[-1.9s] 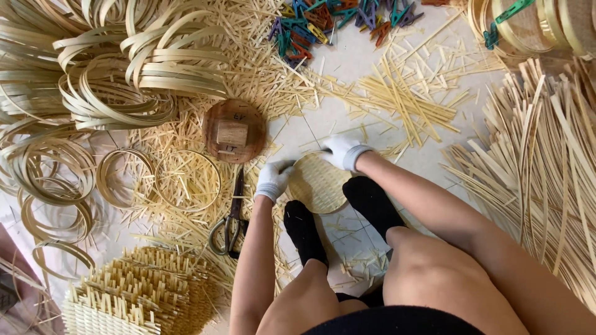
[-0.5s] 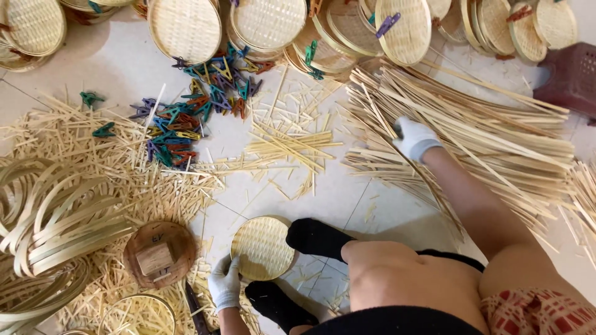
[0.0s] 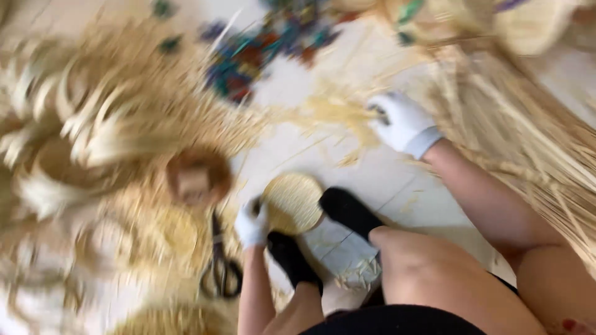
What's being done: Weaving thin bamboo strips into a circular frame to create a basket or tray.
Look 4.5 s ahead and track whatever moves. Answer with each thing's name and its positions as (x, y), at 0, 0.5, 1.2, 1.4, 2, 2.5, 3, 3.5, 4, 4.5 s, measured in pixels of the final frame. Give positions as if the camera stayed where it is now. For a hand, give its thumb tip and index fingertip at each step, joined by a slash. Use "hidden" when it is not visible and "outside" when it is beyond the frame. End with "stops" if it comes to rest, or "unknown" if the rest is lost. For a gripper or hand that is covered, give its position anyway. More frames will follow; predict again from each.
long thin bamboo strip: (424, 93) (330, 119) (330, 113) (330, 113) (329, 127) (317, 145) (326, 158) (342, 184) (336, 183) (328, 181)
left hand: (264, 204)/(259, 197) (264, 210)/(257, 200) (267, 210)/(260, 199) (268, 211)/(261, 197) (274, 195)/(266, 193) (271, 200)/(271, 189) stops
right hand: (374, 122)/(371, 109) (280, 176)/(280, 174) (277, 176)/(276, 178) (278, 178)/(274, 180) (278, 178)/(276, 179) (291, 183)/(291, 175) (288, 178)/(287, 175) (259, 83)/(246, 71) (293, 108)/(299, 95) (296, 116)/(302, 111)

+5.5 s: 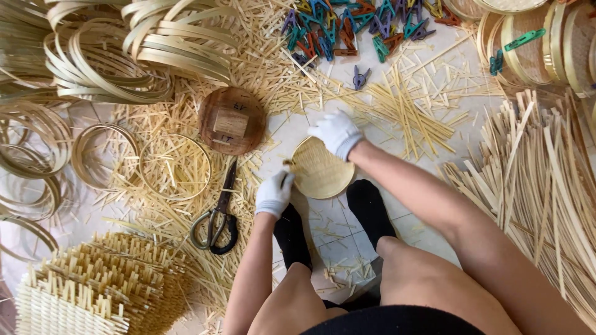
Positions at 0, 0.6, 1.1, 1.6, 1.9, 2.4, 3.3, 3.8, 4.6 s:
round woven bamboo tray: (322, 167) (326, 177) (320, 180) (319, 181) (317, 172) (319, 177) stops
yellow plastic clip: (291, 167) (301, 200) (301, 200) (301, 200) (301, 200) (301, 200) (301, 200) hidden hidden
left hand: (286, 172)/(282, 173) (299, 171)/(292, 170) (297, 186)/(289, 184) (300, 163)/(299, 149) (291, 170)/(287, 169) (289, 186)/(290, 153) (289, 172)/(285, 167) (288, 186)/(290, 155) (298, 156)/(312, 146)
right hand: (320, 136)/(313, 134) (332, 144)/(336, 141) (316, 156)/(314, 150) (317, 154)/(314, 150) (312, 139)/(318, 134) (331, 150)/(326, 143) (322, 141)/(326, 137) (328, 154)/(323, 148) (333, 156)/(340, 149)

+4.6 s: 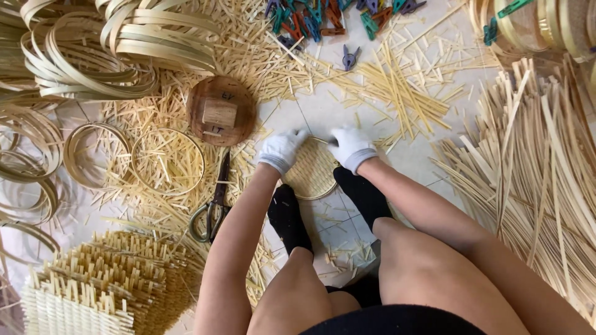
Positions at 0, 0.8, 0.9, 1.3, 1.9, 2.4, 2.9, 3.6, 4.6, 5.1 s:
round woven bamboo tray: (309, 168) (311, 183) (311, 182) (309, 183) (315, 183) (313, 181) (302, 152) (301, 169) outside hidden
yellow plastic clip: hidden hidden hidden hidden (309, 156) (307, 155) (326, 123) (347, 177) hidden hidden
left hand: (290, 147)/(304, 137) (288, 172)/(288, 159) (290, 165)/(291, 155) (289, 161)/(292, 154) (294, 162)/(295, 155) (297, 155)/(300, 150) (275, 149)/(281, 142) (266, 173)/(264, 161) (260, 186)/(260, 175) (259, 193)/(262, 183)
right hand: (325, 146)/(333, 138) (309, 153)/(310, 153) (308, 153)/(310, 154) (310, 147)/(314, 150) (312, 160)/(311, 149) (312, 151)/(309, 148) (326, 129)/(323, 122) (339, 135)/(327, 127) outside (314, 90)/(309, 88)

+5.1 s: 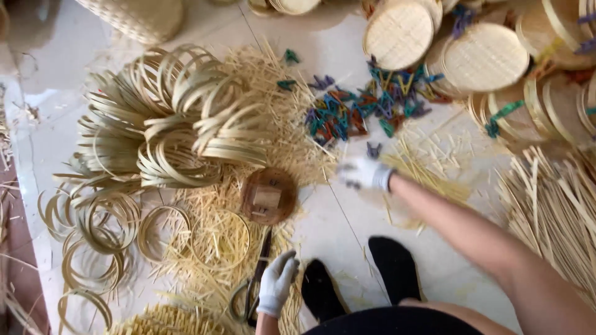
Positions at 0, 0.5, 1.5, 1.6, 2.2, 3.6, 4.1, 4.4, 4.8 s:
square woven bamboo mat: hidden outside outside outside (176, 248) (309, 226) (335, 200) (328, 201) (328, 229)
square woven bamboo mat: outside outside outside outside (186, 245) (308, 227) (118, 281) (125, 310) outside
left hand: (292, 262)/(295, 254) (224, 266)/(221, 259) outside outside (207, 287)/(205, 286) (331, 267)/(306, 224) (176, 316)/(168, 302) unknown
right hand: (339, 174)/(335, 173) (342, 283)/(339, 282) (337, 273)/(333, 274) (337, 273)/(333, 273) (342, 247)/(329, 244) (321, 252)/(315, 218) (370, 208)/(359, 187) (368, 210)/(354, 190) (357, 228)/(352, 218)

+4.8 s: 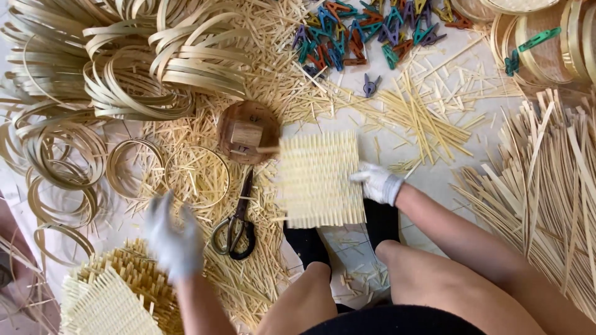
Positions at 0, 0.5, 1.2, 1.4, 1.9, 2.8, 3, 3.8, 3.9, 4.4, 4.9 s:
square woven bamboo mat: (321, 180) (324, 185) (321, 188) (324, 188) (321, 186) (322, 185) (322, 185) (319, 188) (317, 190) (328, 170) (309, 175)
round wooden template with handle: (248, 132) (227, 128) (323, 192) (324, 192) (324, 192) (325, 191) (324, 191) (326, 200) (325, 202) (331, 182) hidden
left hand: (184, 206)/(170, 196) (242, 133)/(220, 128) (335, 202)/(317, 168) (337, 202)/(317, 167) (338, 203)/(319, 167) (337, 200)/(317, 168) (337, 200)/(317, 168) (269, 189)/(257, 174) (259, 183)/(248, 170) (190, 233)/(188, 239) (254, 212)/(252, 200)
right hand: (352, 177)/(346, 166) (351, 184)/(345, 172) (350, 177)/(353, 172) (351, 176)/(353, 173) (352, 175)/(352, 172) (352, 174)/(355, 171) (352, 174)/(354, 172) (341, 194)/(334, 183) (340, 198)/(333, 185) (356, 177)/(346, 169) (331, 181)/(312, 184)

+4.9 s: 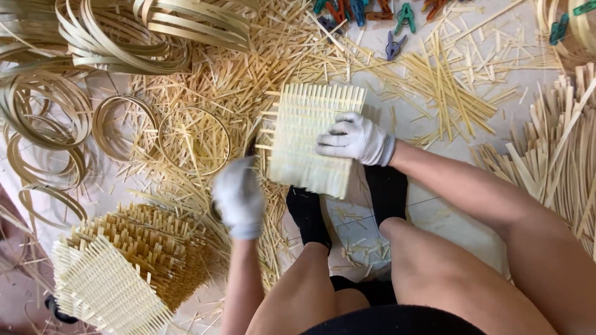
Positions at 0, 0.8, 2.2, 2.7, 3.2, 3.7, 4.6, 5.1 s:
square woven bamboo mat: (315, 139) (321, 136) (322, 135) (318, 139) (319, 140) (318, 128) (324, 150) (328, 152)
left hand: (252, 175)/(250, 161) (306, 176)/(311, 159) (223, 267)/(224, 264) (302, 163)/(305, 146) (317, 160)/(318, 134) (335, 167)/(327, 139) (336, 178)/(328, 144) (310, 157)/(290, 151)
right hand: (339, 146)/(317, 148) (331, 175)/(314, 106) (328, 175)/(312, 104) (328, 174)/(306, 109) (336, 181)/(329, 129) (331, 175)/(330, 130) (317, 134)/(319, 106) (346, 143)/(366, 130)

